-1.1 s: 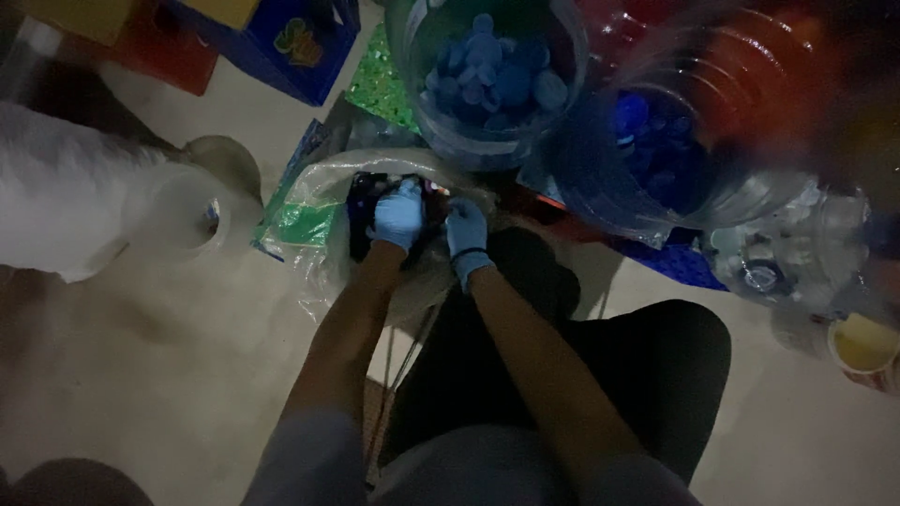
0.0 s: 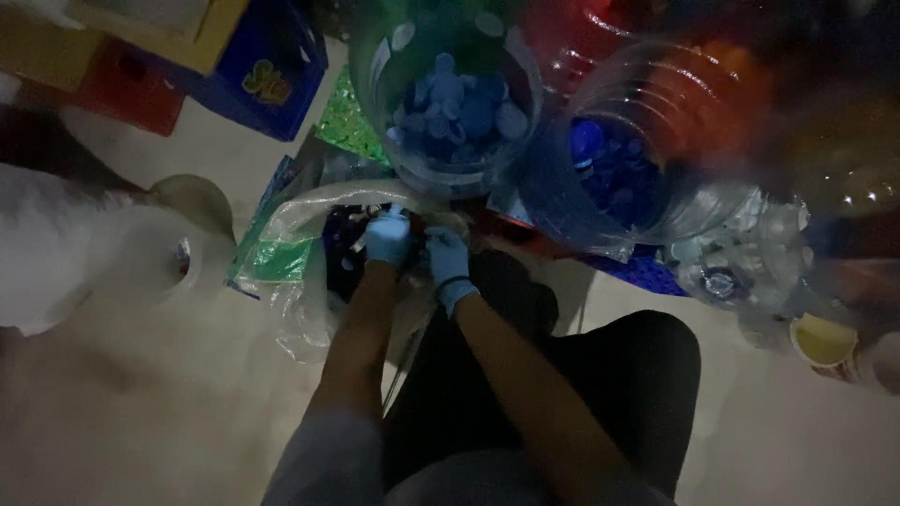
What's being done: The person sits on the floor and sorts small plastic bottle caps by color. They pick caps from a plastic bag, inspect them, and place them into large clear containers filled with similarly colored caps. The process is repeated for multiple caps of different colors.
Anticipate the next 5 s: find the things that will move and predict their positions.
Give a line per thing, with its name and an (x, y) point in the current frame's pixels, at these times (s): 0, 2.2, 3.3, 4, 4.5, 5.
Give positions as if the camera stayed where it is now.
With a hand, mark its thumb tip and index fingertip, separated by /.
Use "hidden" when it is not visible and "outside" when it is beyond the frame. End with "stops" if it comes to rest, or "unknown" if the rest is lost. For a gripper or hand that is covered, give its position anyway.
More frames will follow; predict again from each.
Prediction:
small pale bottle cap: hidden hidden hidden hidden (449, 251) (672, 297)
left hand: (399, 210)/(398, 226) (382, 283)/(382, 271) (414, 246)/(411, 248) (410, 246)/(412, 249) (486, 251)/(472, 235) (550, 292)/(549, 271)
right hand: (434, 234)/(429, 227) outside (579, 295)/(561, 272) (589, 302)/(580, 279) (539, 307)/(551, 272) (660, 297)/(679, 277)

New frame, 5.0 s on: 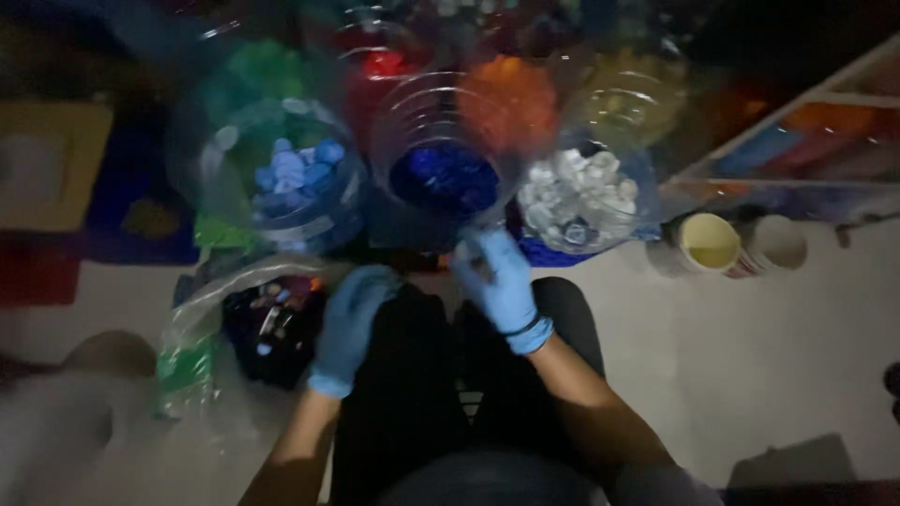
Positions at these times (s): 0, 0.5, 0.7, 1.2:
left hand: (390, 288)/(388, 273) (291, 320)/(288, 311) (300, 347)/(277, 319) (297, 346)/(275, 338)
right hand: (457, 255)/(461, 235) (637, 160)/(671, 132) (629, 168)/(647, 147) (473, 241)/(469, 228)

